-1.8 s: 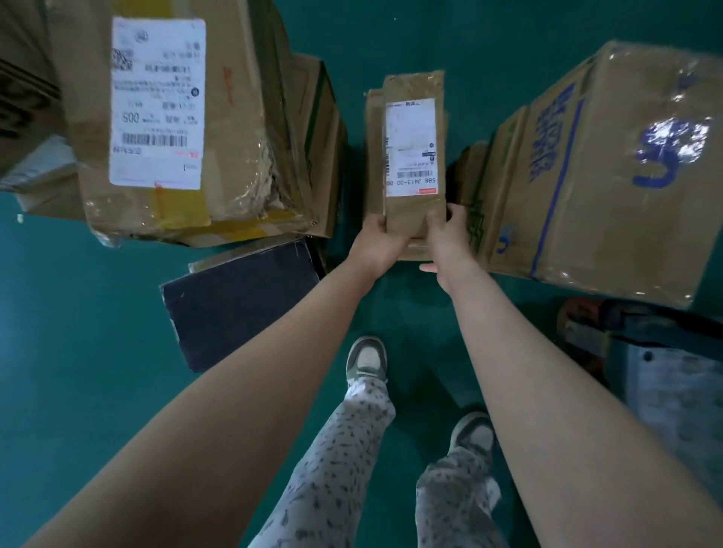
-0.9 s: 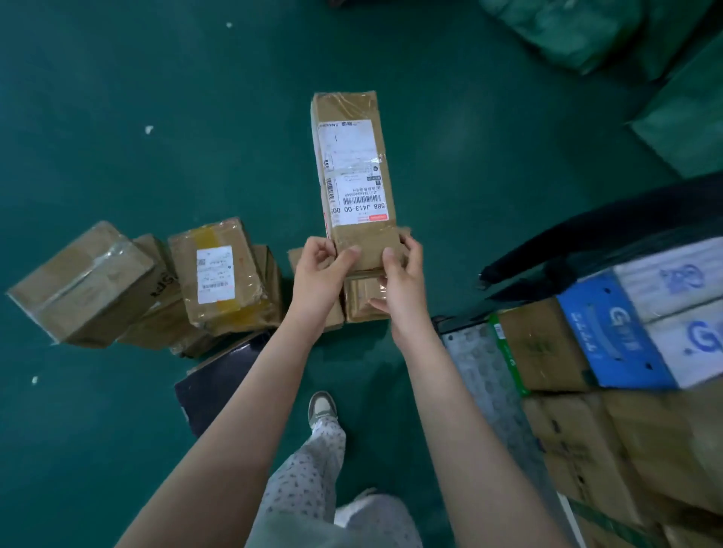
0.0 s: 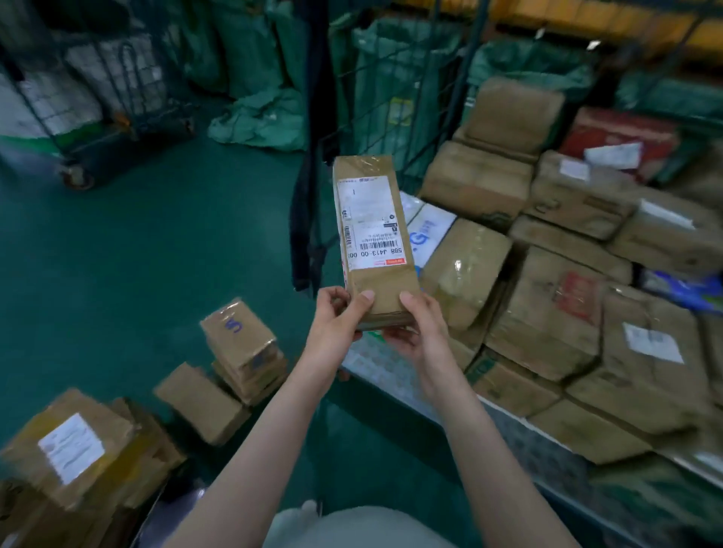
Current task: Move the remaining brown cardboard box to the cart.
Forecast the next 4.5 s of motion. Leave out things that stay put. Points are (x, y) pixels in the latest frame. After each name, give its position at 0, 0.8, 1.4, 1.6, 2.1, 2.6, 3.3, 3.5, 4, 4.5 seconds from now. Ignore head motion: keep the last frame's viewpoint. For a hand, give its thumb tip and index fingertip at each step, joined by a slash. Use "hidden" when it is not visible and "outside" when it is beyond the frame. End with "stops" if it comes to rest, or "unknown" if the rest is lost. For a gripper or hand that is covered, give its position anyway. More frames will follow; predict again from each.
narrow brown cardboard box with label: (373, 240) (545, 261) outside outside outside outside outside outside outside outside
left hand: (374, 288)/(353, 297) (500, 302)/(488, 300) outside/(708, 374) outside outside outside outside outside outside/(715, 276) outside
right hand: (400, 296)/(401, 292) (536, 320)/(535, 325) outside outside outside outside outside outside outside outside

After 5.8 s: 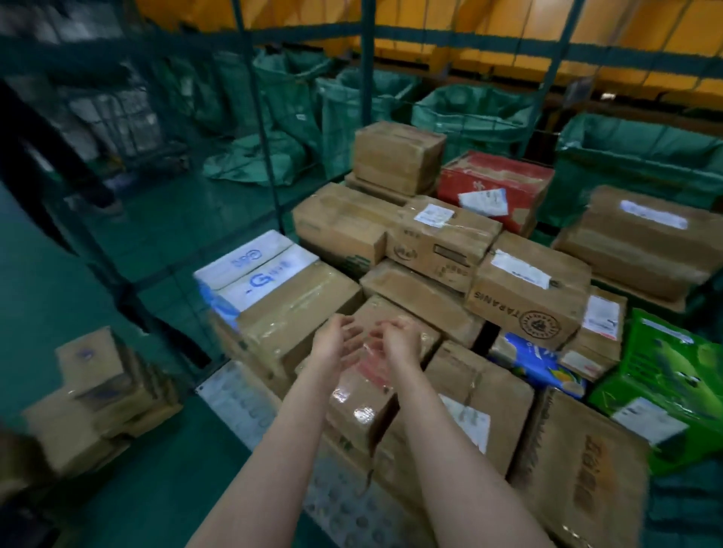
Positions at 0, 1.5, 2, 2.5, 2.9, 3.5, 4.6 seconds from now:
left hand: (346, 321)/(359, 319) outside outside outside outside outside outside
right hand: (380, 332)/(372, 327) outside outside outside (25, 534)/(15, 536) (12, 521)/(21, 518) outside

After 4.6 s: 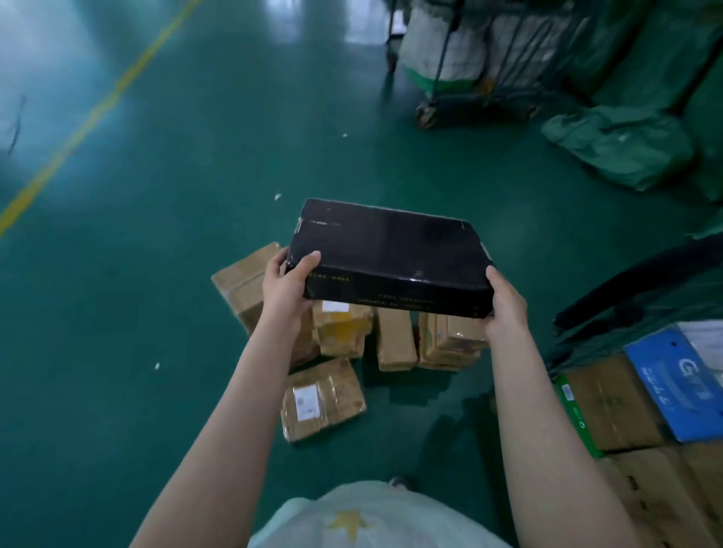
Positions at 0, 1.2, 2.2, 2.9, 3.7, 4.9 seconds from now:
flat glossy black box: (390, 255) outside hidden hidden hidden hidden
left hand: (319, 255)/(295, 249) outside outside unknown
right hand: (480, 268)/(479, 269) outside unknown

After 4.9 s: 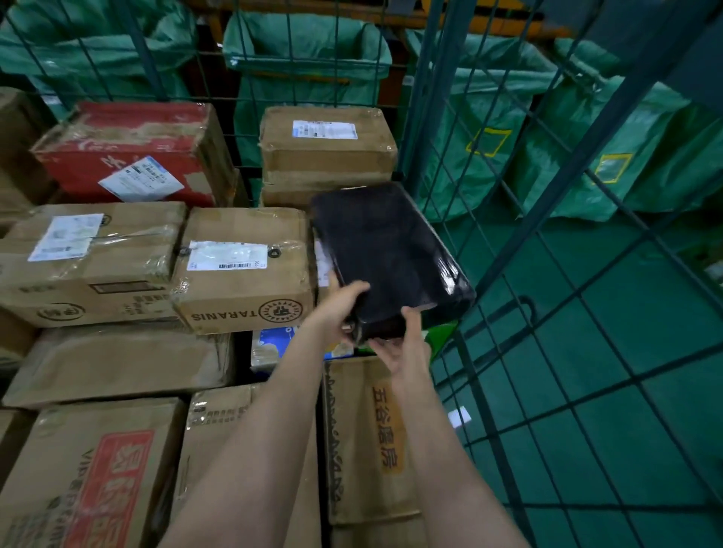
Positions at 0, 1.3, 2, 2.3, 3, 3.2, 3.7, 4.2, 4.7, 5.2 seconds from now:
flat glossy black box: (389, 258) (370, 261) (369, 276) (369, 276) hidden hidden hidden hidden hidden hidden
left hand: (367, 282)/(355, 279) (322, 304)/(311, 304) (118, 427)/(142, 421) outside unknown
right hand: (397, 310)/(387, 320) (382, 303)/(382, 324) (213, 395)/(207, 402) (90, 481)/(81, 490) unknown

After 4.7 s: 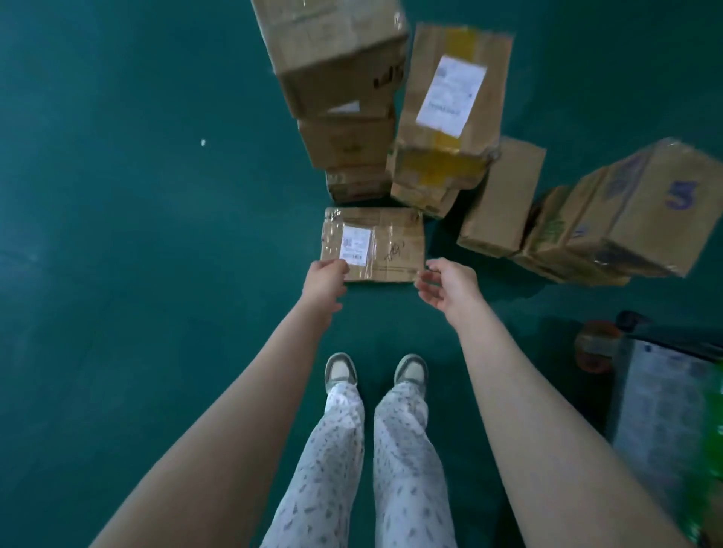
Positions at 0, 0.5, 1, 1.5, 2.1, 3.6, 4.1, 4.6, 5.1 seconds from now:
flat brown box with label and handwriting: (373, 244) (374, 243) (384, 248) (406, 266) (518, 224) outside outside outside outside
left hand: (342, 267)/(342, 265) (328, 277)/(321, 274) (337, 269)/(326, 270) (344, 263)/(332, 264) (438, 176)/(418, 178) outside outside outside outside
right hand: (431, 270)/(424, 265) (411, 280)/(410, 279) (420, 268)/(428, 270) (468, 272)/(481, 276) (709, 318)/(708, 332) outside outside outside outside

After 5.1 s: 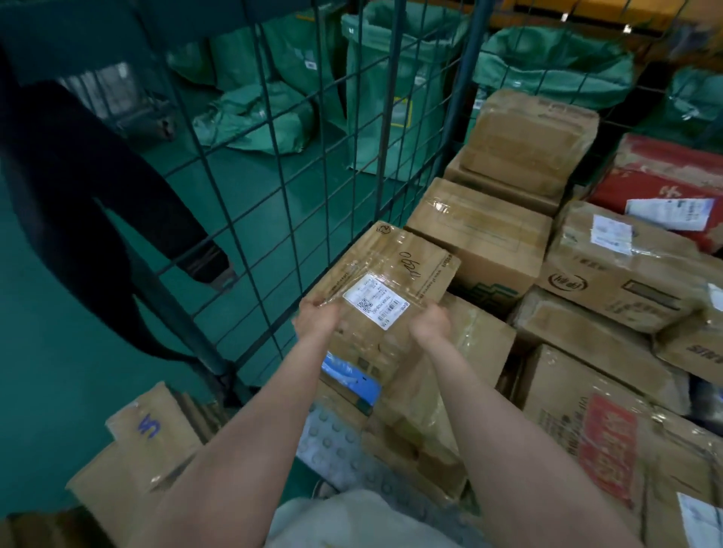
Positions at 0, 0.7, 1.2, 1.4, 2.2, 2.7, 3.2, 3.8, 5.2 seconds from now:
flat brown box with label and handwriting: (381, 294) (371, 266) stops
left hand: (337, 302)/(320, 300) (223, 491)/(230, 492) outside outside outside outside outside outside outside
right hand: (418, 313)/(421, 304) (293, 423)/(294, 438) outside outside outside outside outside outside outside

